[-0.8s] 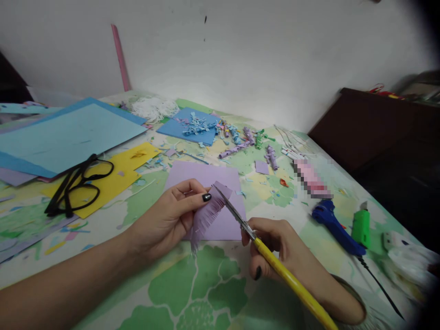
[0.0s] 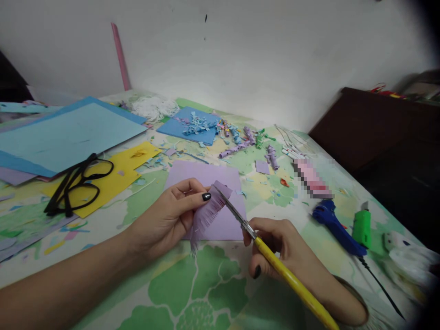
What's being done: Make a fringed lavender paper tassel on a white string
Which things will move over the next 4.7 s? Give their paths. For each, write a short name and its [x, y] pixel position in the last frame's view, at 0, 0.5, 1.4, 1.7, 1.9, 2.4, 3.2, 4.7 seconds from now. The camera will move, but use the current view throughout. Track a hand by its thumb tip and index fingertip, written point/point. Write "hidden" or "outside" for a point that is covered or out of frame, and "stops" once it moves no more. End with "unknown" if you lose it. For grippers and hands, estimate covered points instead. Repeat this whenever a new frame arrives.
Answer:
right hand: [235, 265]/[251, 254] [234, 268]/[252, 256] [241, 276]/[255, 256] [243, 281]/[255, 256] [243, 280]/[250, 254] [239, 275]/[250, 252] [238, 269]/[252, 253] [240, 274]/[251, 254]

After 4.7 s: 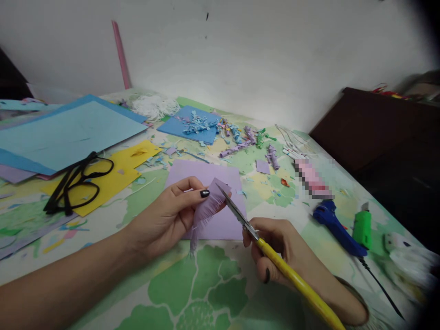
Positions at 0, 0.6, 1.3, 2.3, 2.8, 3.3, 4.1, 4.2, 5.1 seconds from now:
right hand: [241, 274]/[252, 254] [253, 275]/[255, 254] [255, 272]/[256, 258] [240, 268]/[252, 255] [235, 269]/[251, 254] [234, 267]/[252, 254] [244, 275]/[255, 255] stops

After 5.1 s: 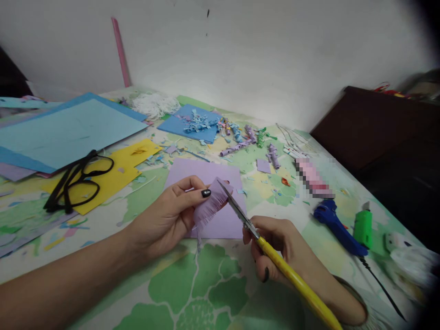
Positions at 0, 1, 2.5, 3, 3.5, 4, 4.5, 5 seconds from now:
fringed lavender paper strip: [208, 206] [208, 206] [207, 207] [207, 204] [205, 204] [198, 216] stops
left hand: [213, 191]/[202, 194] [210, 191]/[201, 194] [211, 192]/[201, 194] [210, 190]/[202, 194] [211, 190]/[201, 194] [216, 197]/[205, 192] [217, 194]/[214, 186] [216, 195]/[212, 194]
right hand: [246, 275]/[253, 253] [238, 268]/[251, 252] [234, 265]/[254, 253] [242, 274]/[251, 253] [243, 276]/[251, 251] [249, 259]/[256, 252] [238, 268]/[259, 257] [242, 254]/[254, 242]

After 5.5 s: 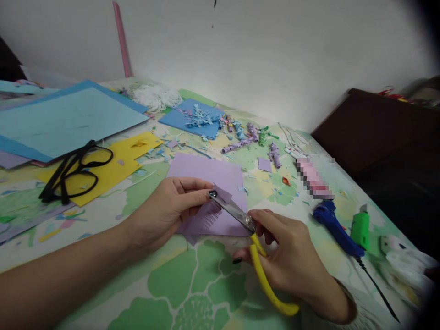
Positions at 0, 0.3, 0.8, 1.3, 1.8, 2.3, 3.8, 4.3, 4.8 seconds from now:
right hand: [238, 247]/[246, 226] [240, 245]/[247, 225] [244, 240]/[248, 226] [237, 242]/[250, 228] [246, 235]/[252, 226] [239, 244]/[248, 228] [242, 238]/[250, 228] [237, 246]/[250, 229] [236, 246]/[248, 230]

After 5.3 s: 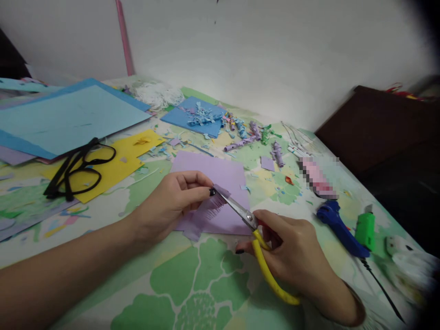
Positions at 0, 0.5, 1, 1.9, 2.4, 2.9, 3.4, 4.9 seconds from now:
fringed lavender paper strip: [205, 213] [204, 212] [204, 212] [203, 211] [191, 201] [191, 204] [191, 206] [195, 211]
yellow-handled scissors: [259, 238] [260, 240] [260, 238] [260, 238] [276, 239] [269, 244] [266, 243] [263, 243]
left hand: [219, 193]/[215, 191] [217, 192]/[215, 192] [217, 191]/[215, 191] [216, 190]/[211, 191] [210, 175]/[206, 180] [211, 181]/[205, 185] [212, 180]/[204, 186] [213, 183]/[210, 190]
right hand: [242, 240]/[253, 228] [238, 246]/[251, 228] [239, 241]/[253, 228] [239, 243]/[253, 230] [261, 266]/[261, 249] [250, 272]/[258, 254] [248, 267]/[254, 252] [245, 269]/[256, 255]

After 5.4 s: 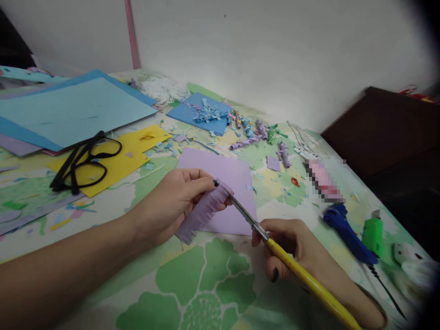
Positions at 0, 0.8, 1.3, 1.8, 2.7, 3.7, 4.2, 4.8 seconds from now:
right hand: [259, 274]/[268, 258] [254, 268]/[261, 258] [252, 271]/[260, 258] [267, 277]/[267, 255] [251, 275]/[265, 256] [248, 270]/[264, 257] [247, 272]/[264, 258] [246, 267]/[264, 256]

